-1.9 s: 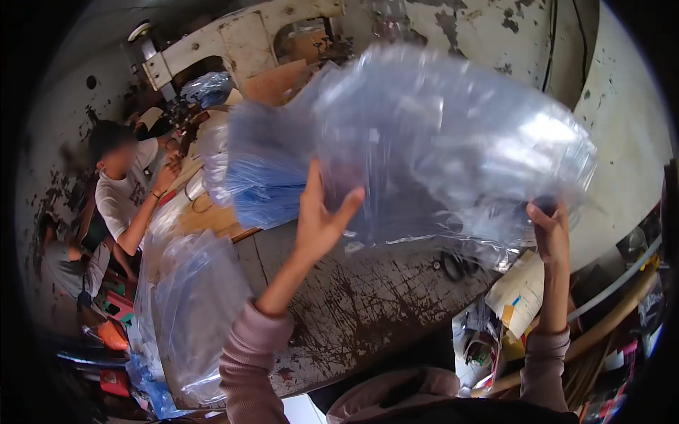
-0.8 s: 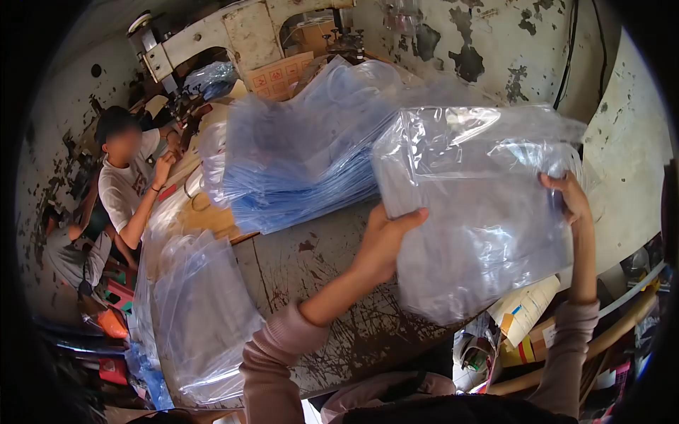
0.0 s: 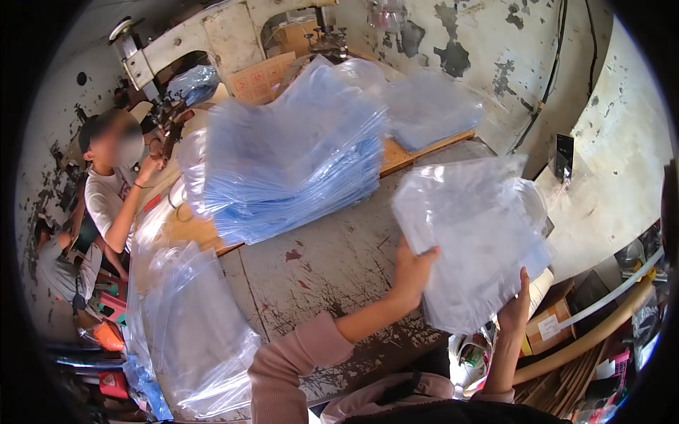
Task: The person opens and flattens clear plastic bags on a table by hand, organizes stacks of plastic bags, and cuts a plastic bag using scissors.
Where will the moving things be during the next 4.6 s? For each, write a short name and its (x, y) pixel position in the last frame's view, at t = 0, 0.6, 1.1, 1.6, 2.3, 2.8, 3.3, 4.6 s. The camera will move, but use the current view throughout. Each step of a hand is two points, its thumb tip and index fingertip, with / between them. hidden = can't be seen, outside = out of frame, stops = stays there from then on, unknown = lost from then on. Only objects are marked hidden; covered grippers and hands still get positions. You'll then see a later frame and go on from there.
stack of clear plastic bags: (472, 242) (572, 226) (492, 32) (428, 100) stops
left hand: (436, 249)/(424, 233) (537, 270)/(522, 220) (465, 64)/(443, 45) (431, 155)/(430, 141) (437, 267)/(458, 242) (318, 404)/(301, 360) (343, 395)/(324, 365) (344, 397)/(323, 362)
right hand: (519, 274)/(512, 265) (563, 280)/(549, 258) (536, 66)/(527, 60) (456, 108)/(458, 104) (449, 102)/(459, 108) (407, 196)/(408, 166) (279, 210)/(276, 169) (266, 174)/(254, 147)

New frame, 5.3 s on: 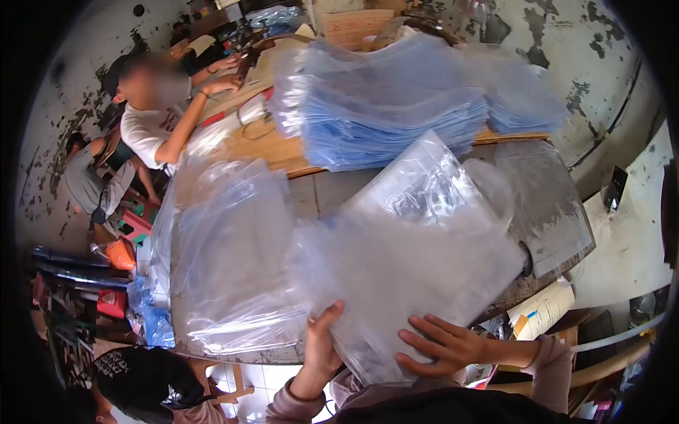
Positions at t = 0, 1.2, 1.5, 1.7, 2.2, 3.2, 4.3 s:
stack of bluish clear bags with handles: (408, 270) (362, 259) (328, 229) (328, 226) (314, 208) (250, 252) (235, 277)
left hand: (336, 303)/(341, 293) (273, 344)/(293, 305) (220, 318)/(224, 277) (211, 296)/(213, 257) (128, 230)/(124, 215) (308, 345)/(284, 288) (171, 299)/(167, 292)
right hand: (417, 360)/(401, 355) (497, 211)/(475, 175) (490, 214)/(472, 177) (472, 220)/(452, 182) (476, 205)/(469, 149) (316, 352)/(299, 336) (302, 278)/(319, 249)

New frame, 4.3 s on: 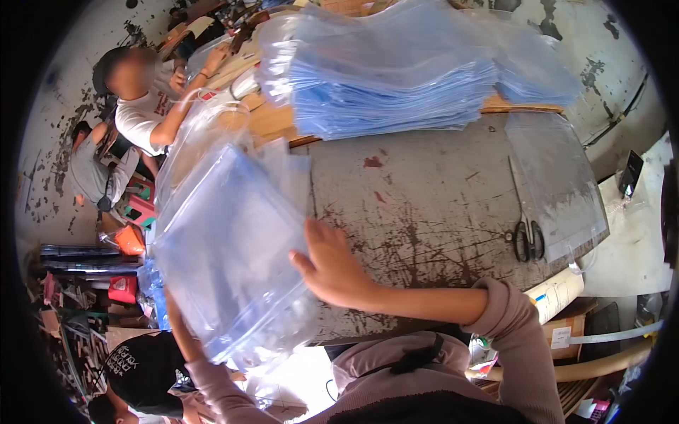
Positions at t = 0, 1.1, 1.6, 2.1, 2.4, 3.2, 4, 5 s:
black-handled scissors: (524, 223) (525, 218) (531, 222) (551, 198) stops
left hand: (171, 281)/(168, 274) (289, 294)/(286, 269) (282, 330)/(259, 301) (103, 225)/(84, 216) (94, 202)/(85, 197) (122, 203)/(120, 196) (283, 323)/(266, 284) (438, 311)/(445, 278)
right hand: (291, 255)/(311, 224) (521, 246)/(535, 224) (526, 245)/(539, 214) (553, 211)/(561, 196) (523, 226)/(530, 204) (504, 252)/(515, 221) (518, 319)/(522, 305) (490, 278)/(490, 267)

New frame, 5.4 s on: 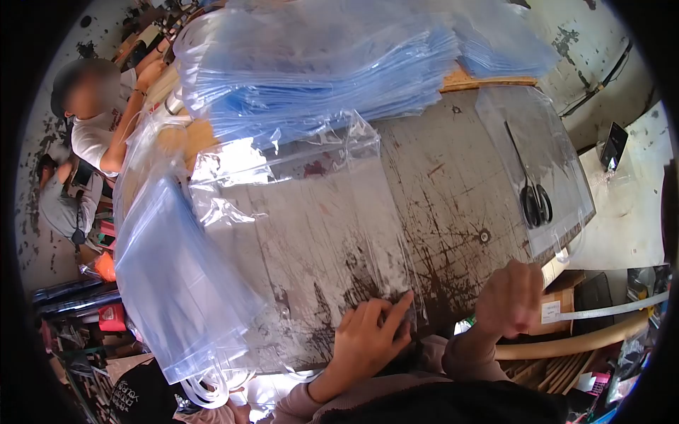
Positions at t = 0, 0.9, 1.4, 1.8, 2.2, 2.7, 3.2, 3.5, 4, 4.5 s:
clear plastic bag with handles: (308, 244) (373, 277) (384, 257) (381, 238) (387, 242) (399, 253) (403, 254) (399, 249) (403, 241) (400, 258)
left hand: (402, 327)/(412, 294) (479, 342)/(490, 314) (449, 337)/(457, 303) (453, 325)/(452, 294) (430, 378)/(440, 340) (374, 353)/(350, 305) (369, 357)/(337, 312) (371, 352)/(338, 310) (358, 329)/(348, 307) (372, 354)/(345, 312)
right hand: (529, 341)/(536, 335) (508, 295)/(505, 285) (438, 361)/(430, 352) (449, 349)/(429, 331) (435, 357)/(423, 350) (477, 313)/(451, 310) (470, 296)/(472, 251) (582, 306)/(591, 242) (455, 366)/(439, 357) (487, 332)/(482, 309)

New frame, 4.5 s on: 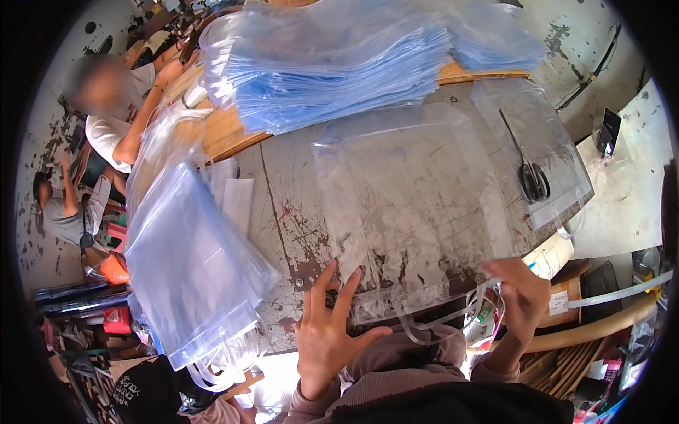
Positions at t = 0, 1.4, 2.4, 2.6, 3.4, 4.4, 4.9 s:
clear plastic bag with handles: (412, 210) (412, 199) (368, 202) (379, 205) (376, 211) (368, 213) (379, 213)
left hand: (387, 324)/(360, 277) (314, 290)/(277, 257) (413, 316)/(415, 280) (414, 318)/(414, 283) (412, 318)/(412, 283) (186, 326)/(151, 310) (226, 293)/(183, 269)
right hand: (499, 288)/(491, 266) (503, 223)/(507, 205) (453, 262)/(450, 242) (494, 238)/(494, 214) (481, 252)/(479, 233) (475, 239)/(480, 237) (535, 197)/(553, 182)

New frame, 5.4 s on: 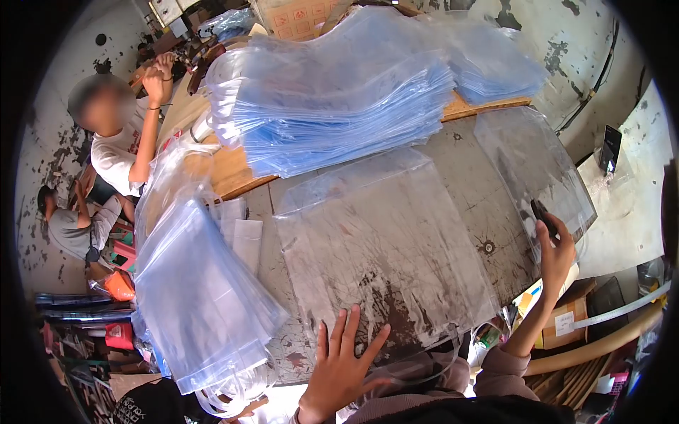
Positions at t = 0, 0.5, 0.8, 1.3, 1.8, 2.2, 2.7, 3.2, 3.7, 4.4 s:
black-handled scissors: (539, 210) (482, 206) (479, 211) stops
clear plastic bag with handles: (382, 260) (379, 262) (380, 263) (381, 257) (407, 259) (507, 210) (536, 182) (533, 182) (538, 183) (538, 183)
clear plastic bag with handles: hidden hidden hidden hidden hidden hidden hidden hidden (337, 262) (374, 268)
left hand: (391, 381)/(388, 331) (375, 373)/(385, 335) (363, 375)/(383, 337) (368, 365)/(377, 333) (403, 365)/(409, 335) (400, 374)/(409, 349) (279, 333)/(233, 304) (222, 354)/(212, 330) (449, 364)/(458, 331) (465, 360)/(479, 345)
right hand: (539, 223)/(546, 216) (484, 246)/(502, 221) (532, 252)/(530, 245) (613, 365)/(625, 362) (551, 286)/(521, 277) (585, 265)/(602, 238) (592, 209)/(597, 198) (588, 201)/(599, 204) (466, 308)/(453, 288) (473, 300)/(462, 286)

